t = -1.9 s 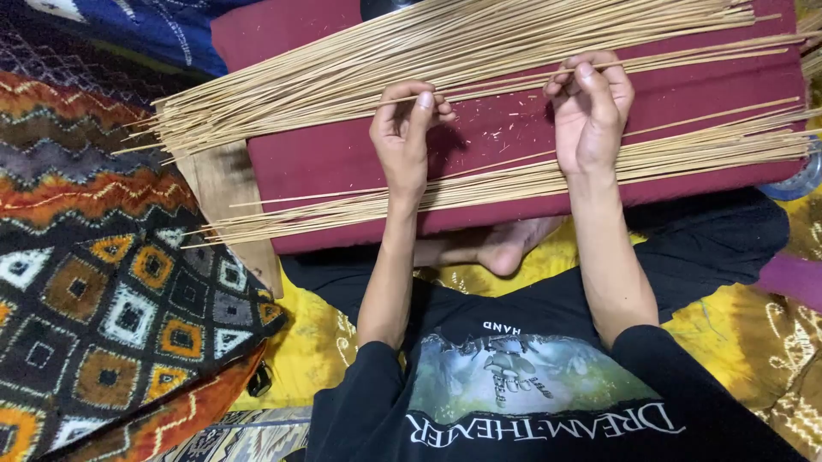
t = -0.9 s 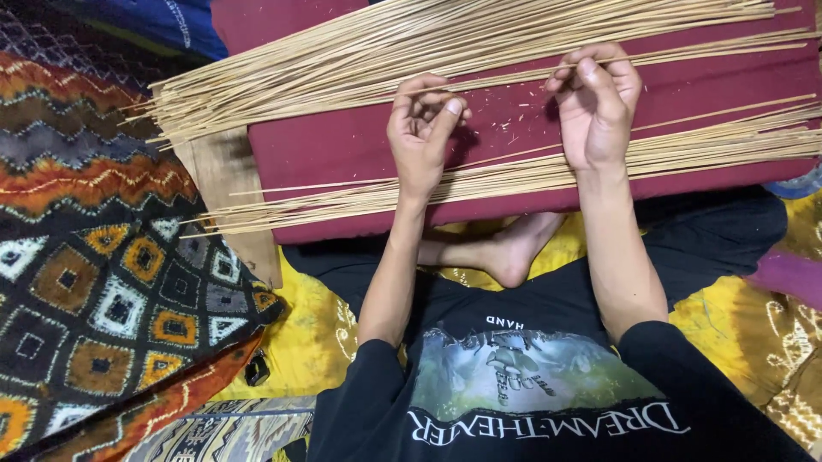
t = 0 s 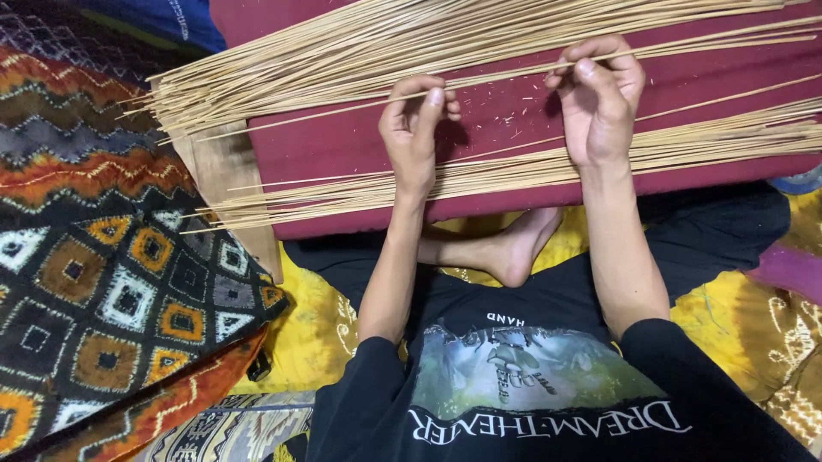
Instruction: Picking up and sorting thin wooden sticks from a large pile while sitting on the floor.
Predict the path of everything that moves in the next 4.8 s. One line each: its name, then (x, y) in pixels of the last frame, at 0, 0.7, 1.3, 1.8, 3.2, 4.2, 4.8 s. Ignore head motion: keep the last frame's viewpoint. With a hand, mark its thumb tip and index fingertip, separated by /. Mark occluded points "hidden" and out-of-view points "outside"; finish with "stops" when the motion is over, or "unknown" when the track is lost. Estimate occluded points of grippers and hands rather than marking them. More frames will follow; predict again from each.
thin wooden stick: (514, 73) (610, 49) (564, 63) (615, 52) (658, 69) (614, 72) (568, 51)
left hand: (440, 96)/(440, 82) (443, 87)/(426, 56) (453, 92)/(453, 78) (413, 89)/(413, 75) (475, 101)/(485, 87) (444, 88)/(451, 76) (375, 89)/(379, 78)
right hand: (579, 63)/(583, 52) (600, 52)/(603, 42) (576, 63)/(580, 49) (596, 57)/(601, 46) (537, 93)/(541, 78) (537, 88)/(542, 73) (594, 49)/(597, 40)

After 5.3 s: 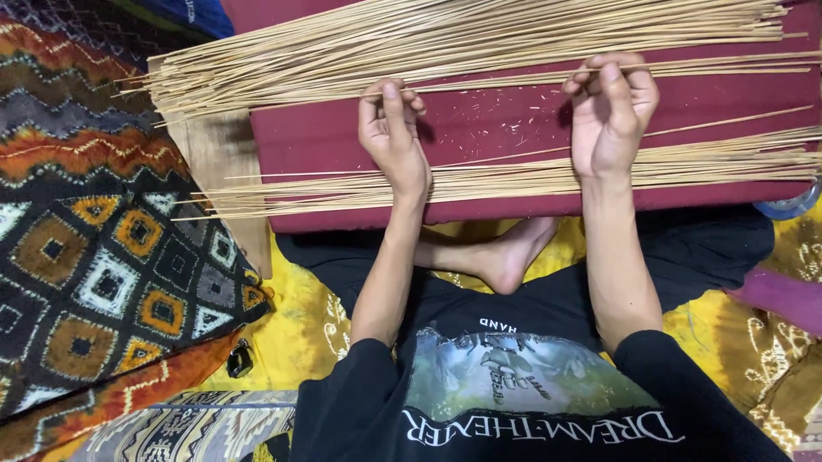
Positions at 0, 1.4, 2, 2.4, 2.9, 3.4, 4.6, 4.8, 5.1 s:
thin wooden stick: (514, 78) (434, 86) (376, 96) (332, 102) (301, 104) (302, 108) (325, 116) (322, 114) (319, 113)
left hand: (390, 91)/(396, 81) (411, 90)/(415, 80) (416, 92)/(417, 81) (430, 94)/(429, 79) (447, 94)/(445, 78) (455, 97)/(451, 81) (480, 103)/(480, 85) (474, 101)/(475, 83) (471, 100)/(471, 84)
right hand: (607, 69)/(603, 66) (615, 68)/(608, 62) (628, 62)/(617, 54) (606, 68)/(595, 59) (579, 83)/(570, 66) (573, 80)/(568, 62) (579, 87)/(573, 68) stops

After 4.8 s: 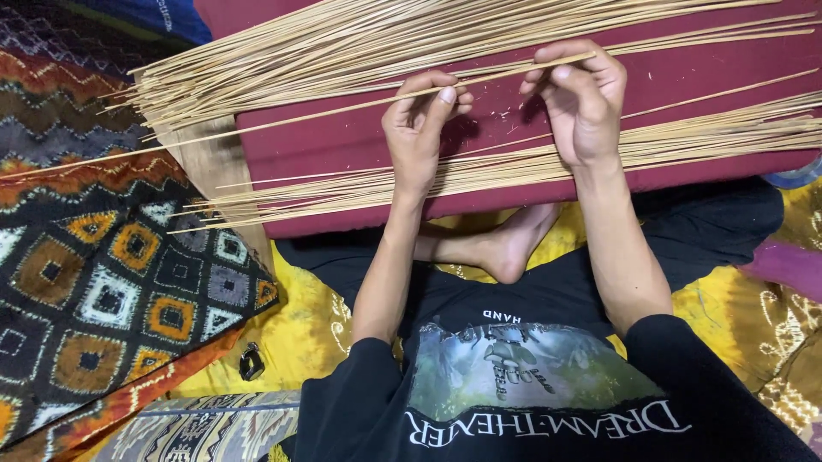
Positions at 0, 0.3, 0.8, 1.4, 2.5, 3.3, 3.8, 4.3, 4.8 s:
thin wooden stick: (298, 119) (295, 119) (263, 120) (244, 136) (266, 135) (529, 155) hidden hidden hidden
thin wooden stick: hidden hidden hidden hidden hidden hidden hidden (489, 64) (522, 68)
small bundle of wooden sticks: (514, 168) (514, 168) (514, 168) (514, 168) (514, 168) (514, 168) (514, 168) (526, 151) (531, 158)
left hand: (451, 95)/(450, 77) (447, 94)/(447, 78) (464, 97)/(461, 78) (485, 109)/(484, 93) (455, 93)/(455, 78) (250, 195)/(262, 199) (350, 191)/(340, 178) (424, 181)/(419, 162) (434, 181)/(419, 157)
right hand: (556, 72)/(549, 54) (558, 69)/(549, 53) (527, 89)/(520, 69) (511, 100)/(507, 86) (537, 74)/(548, 45) (783, 130)/(773, 100) (700, 131)/(737, 88) (606, 146)/(613, 119) (629, 68)/(629, 45)

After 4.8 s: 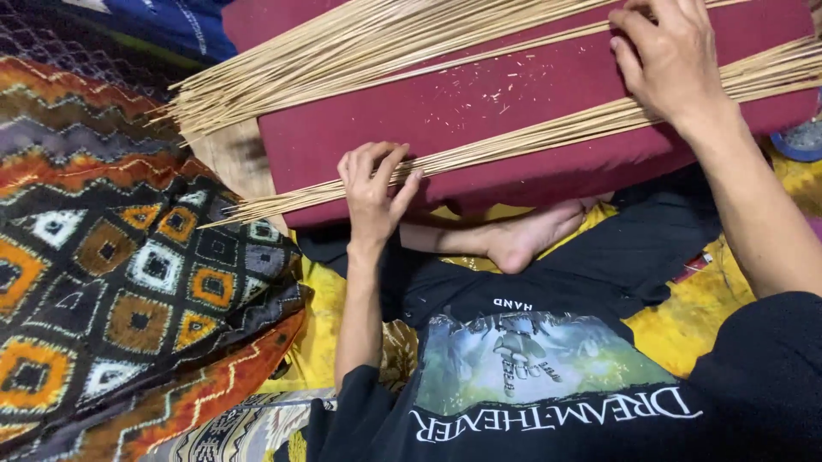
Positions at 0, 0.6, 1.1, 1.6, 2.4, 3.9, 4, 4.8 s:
thin wooden stick: (501, 51) (494, 61) (372, 126) (321, 133) (312, 135) (390, 102) (397, 99) (498, 76)
small bundle of wooden sticks: (520, 141) (500, 150) stops
left hand: (423, 170)/(407, 147) (445, 168)/(446, 157) (456, 108)/(466, 99) (399, 111)/(399, 103) (458, 96)/(458, 81) (442, 92)/(441, 78) (445, 92)/(444, 78) (448, 95)/(447, 81)
right hand: (616, 41)/(612, 17) (588, 32)/(587, 27) (490, 95)/(489, 94) (608, 53)/(622, 36) (552, 66)/(539, 54) (593, 41)/(595, 32) (577, 50)/(576, 39) (545, 73)/(550, 52)

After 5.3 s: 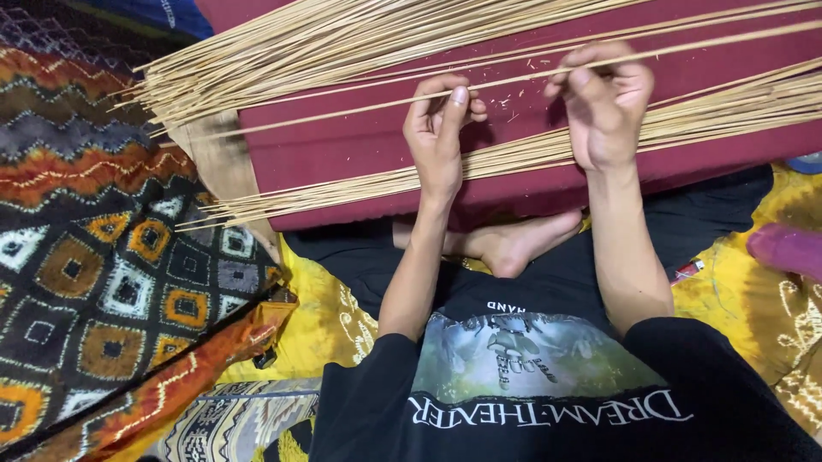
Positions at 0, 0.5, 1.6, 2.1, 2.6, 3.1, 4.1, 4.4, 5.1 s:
thin wooden stick: (501, 82) (499, 84) (478, 95) (477, 91) (484, 92) (484, 92) (527, 81) (530, 77) (513, 68)
left hand: (461, 95)/(463, 81) (462, 99)/(463, 86) (497, 105)/(484, 75) (485, 105)/(483, 81) (503, 108)/(507, 93) (489, 104)/(498, 104) (478, 98)/(480, 83) (473, 93)/(473, 80) (453, 90)/(453, 75)
right hand: (577, 78)/(581, 57) (585, 68)/(584, 52) (537, 102)/(536, 88) (559, 86)/(558, 72) (544, 97)/(542, 83) (550, 90)/(549, 76) (562, 82)/(567, 65) (565, 77)/(571, 61) (584, 55)/(583, 42)

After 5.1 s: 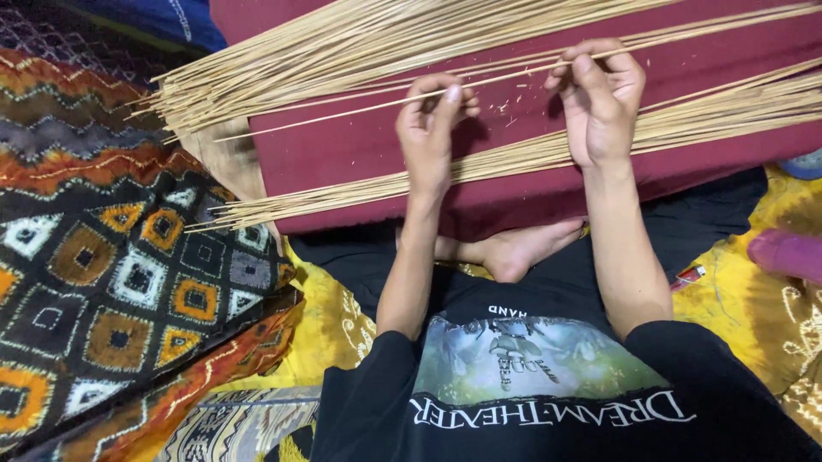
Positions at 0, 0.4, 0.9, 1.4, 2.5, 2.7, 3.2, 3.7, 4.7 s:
thin wooden stick: (514, 74) (529, 81) (548, 72) (583, 60) (583, 73) (594, 66) (579, 75) (540, 70) (489, 80)
left hand: (457, 94)/(456, 80) (423, 104)/(426, 97) (425, 107)/(423, 99) (433, 108)/(432, 98) (492, 108)/(488, 95) (433, 109)/(427, 97) (418, 114)/(421, 103) (363, 114)/(361, 105) (372, 111)/(371, 103)
right hand: (580, 62)/(580, 50) (556, 82)/(559, 65) (572, 70)/(574, 57) (571, 66)/(572, 52) (528, 96)/(528, 81) (547, 82)/(547, 68) (530, 92)/(531, 81) (565, 70)/(568, 56) (566, 65)/(564, 56)

